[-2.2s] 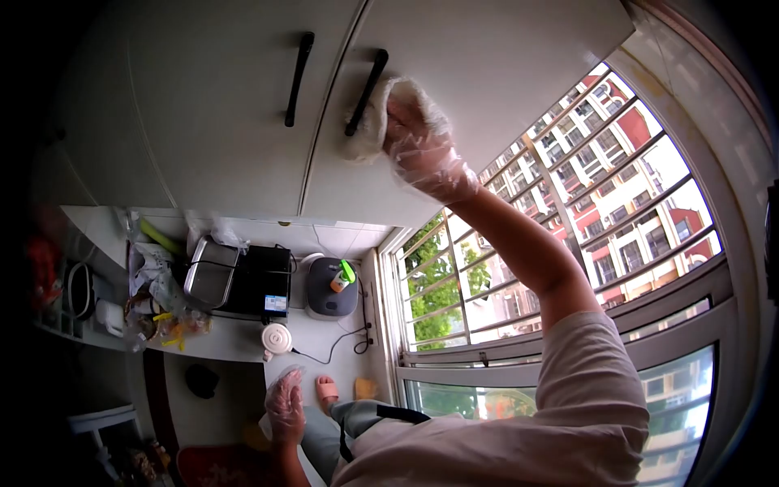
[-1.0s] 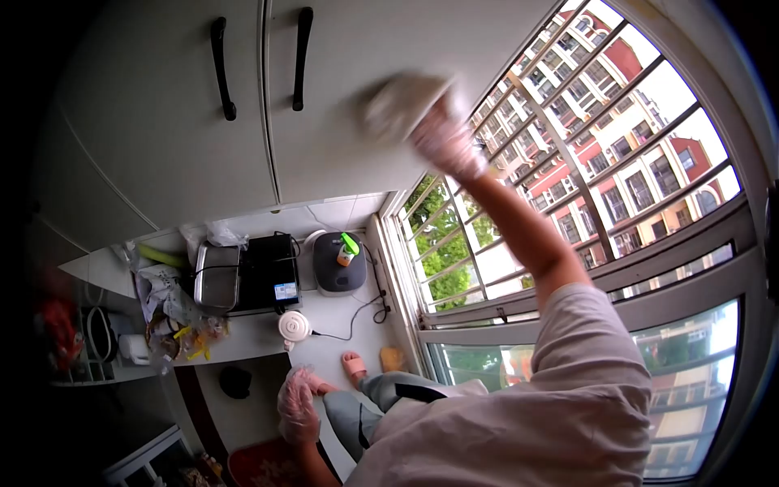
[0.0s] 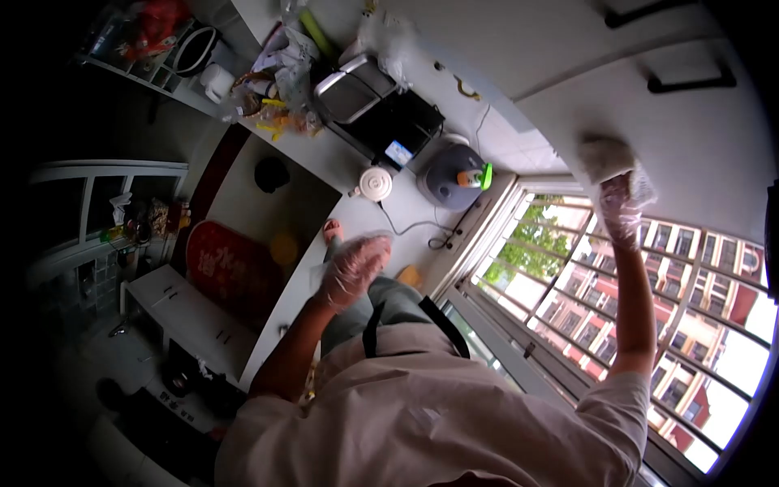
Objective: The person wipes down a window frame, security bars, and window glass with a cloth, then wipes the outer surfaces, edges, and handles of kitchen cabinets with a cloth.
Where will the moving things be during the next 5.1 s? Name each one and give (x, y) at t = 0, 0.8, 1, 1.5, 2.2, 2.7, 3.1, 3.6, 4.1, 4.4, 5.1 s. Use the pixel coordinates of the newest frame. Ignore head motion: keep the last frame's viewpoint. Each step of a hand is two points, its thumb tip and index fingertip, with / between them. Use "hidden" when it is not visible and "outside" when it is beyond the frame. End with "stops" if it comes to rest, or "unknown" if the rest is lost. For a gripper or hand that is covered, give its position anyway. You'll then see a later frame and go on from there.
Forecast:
white cleaning cloth: (612, 166) (330, 24) outside hidden hidden hidden outside hidden hidden hidden hidden
left hand: (382, 257)/(388, 240) (342, 36)/(337, 22) outside unknown
right hand: (602, 170)/(609, 151) (423, 23)/outside unknown

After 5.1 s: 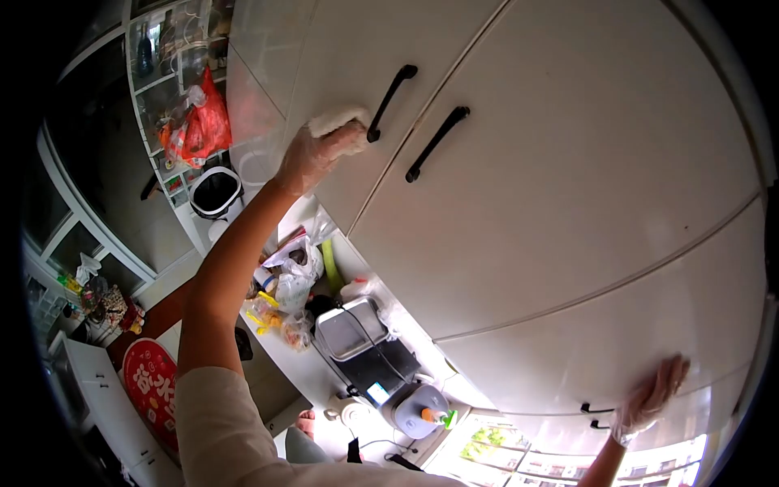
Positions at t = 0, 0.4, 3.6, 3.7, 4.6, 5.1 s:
white cleaning cloth: (340, 129) (375, 192) (418, 32) outside (416, 103) (352, 219)
left hand: (348, 144)/(360, 132) (385, 199)/(383, 183) outside outside (426, 117)/(431, 107) (361, 220)/(360, 205)

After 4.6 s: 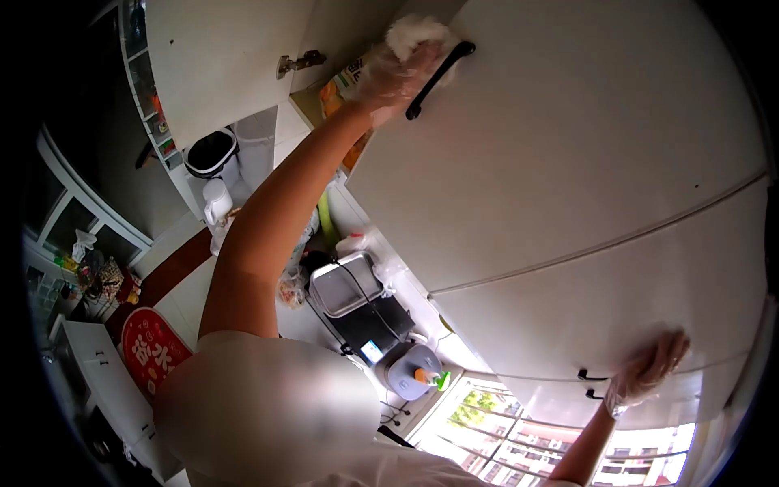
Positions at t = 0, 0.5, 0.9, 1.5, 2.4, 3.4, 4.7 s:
white cleaning cloth: (419, 44) (348, 165) (331, 225) (456, 409) (511, 465) (531, 467) (537, 455)
left hand: (429, 56)/(433, 50) (357, 165)/(357, 150) (318, 229)/(320, 213) (446, 405)/(458, 397) (516, 453)/(512, 458) (528, 470)/(527, 470) (523, 462)/(522, 458)
right hand: (658, 351)/(667, 332) (656, 350)/(666, 331) (655, 349)/(665, 330) (506, 425)/(521, 398) (512, 470)/(516, 469) (539, 462)/(539, 461) (547, 453)/(544, 451)

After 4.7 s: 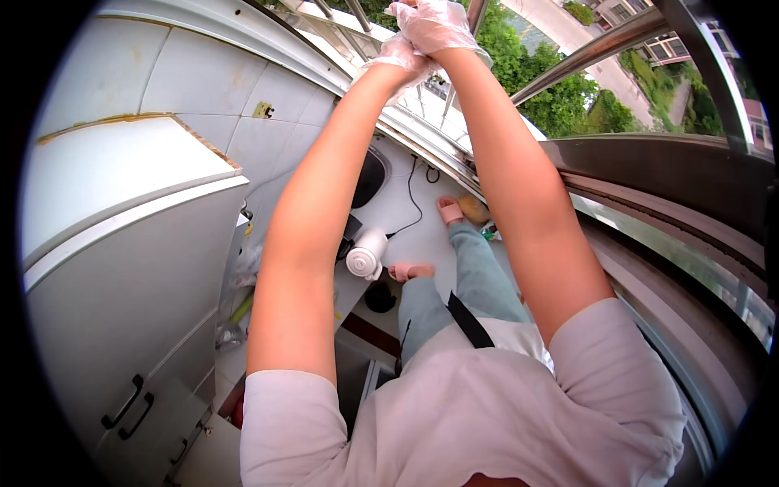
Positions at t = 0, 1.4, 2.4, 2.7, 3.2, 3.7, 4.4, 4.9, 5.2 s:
white cleaning cloth: (414, 24) (432, 102) (434, 62) (405, 101) (392, 142) (403, 214) (295, 270) (231, 277) (240, 217)
left hand: (437, 54)/(433, 47) (444, 133)/(445, 127) (441, 81)/(423, 53) (396, 110)/(389, 97) (371, 142)/(362, 135) (441, 292)/(441, 270) (306, 287)/(297, 271) (284, 315)/(270, 305) (306, 335)/(296, 327)
right hand: (396, 7)/(398, 12) (410, 88)/(426, 92) (438, 49)/(441, 47) (416, 108)/(427, 76) (433, 143)/(435, 116) (393, 179)/(379, 167) (295, 271)/(292, 241) (228, 278)/(224, 268) (250, 229)/(232, 230)

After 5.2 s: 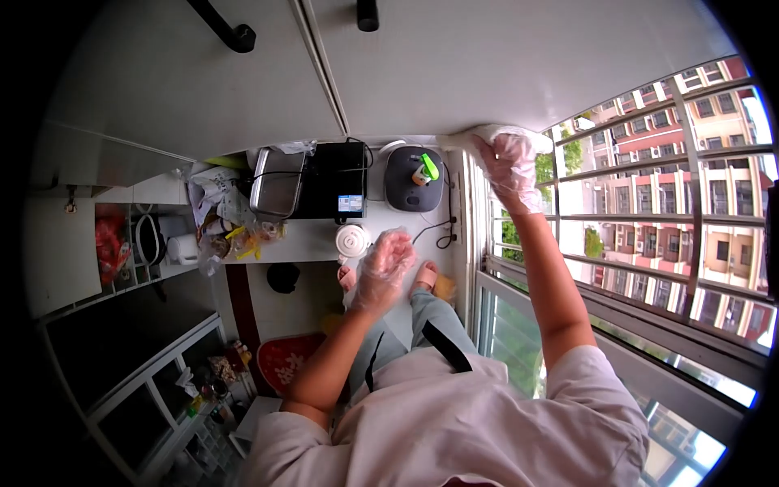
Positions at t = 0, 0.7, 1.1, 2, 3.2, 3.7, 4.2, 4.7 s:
white cleaning cloth: (497, 144) (371, 116) outside hidden hidden hidden hidden hidden
left hand: (408, 253)/(406, 238) (400, 226)/(395, 208) (444, 216)/(443, 198) (356, 221)/(348, 205) (241, 247)/(235, 239) (226, 254)/(219, 247) (209, 275)/(200, 270) (205, 279)/(197, 275)
right hand: (483, 153)/(473, 135) (386, 111)/(393, 112) unknown

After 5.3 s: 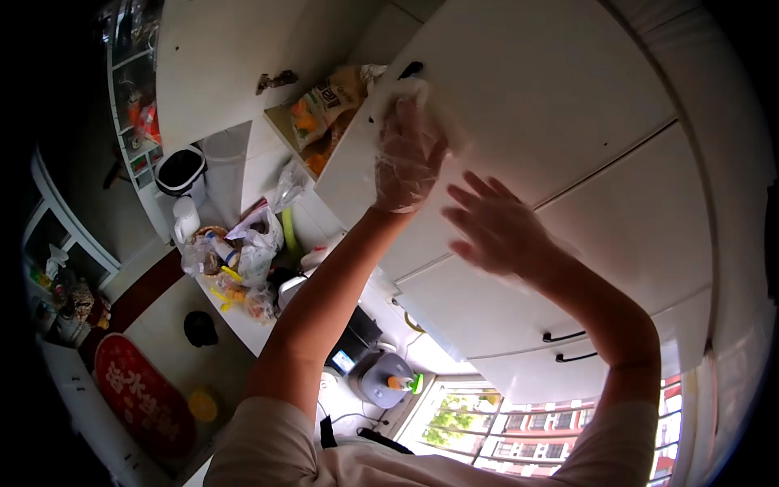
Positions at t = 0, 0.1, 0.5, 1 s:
white cleaning cloth: (414, 112) (416, 115) (409, 113) (340, 182)
left hand: (440, 139)/(411, 96) (444, 137)/(417, 97) (428, 116)/(417, 111) (346, 175)/(338, 165)
right hand: (464, 231)/(457, 199) (521, 254)/(517, 213) (637, 244)/(641, 214) (627, 237)/(630, 206)

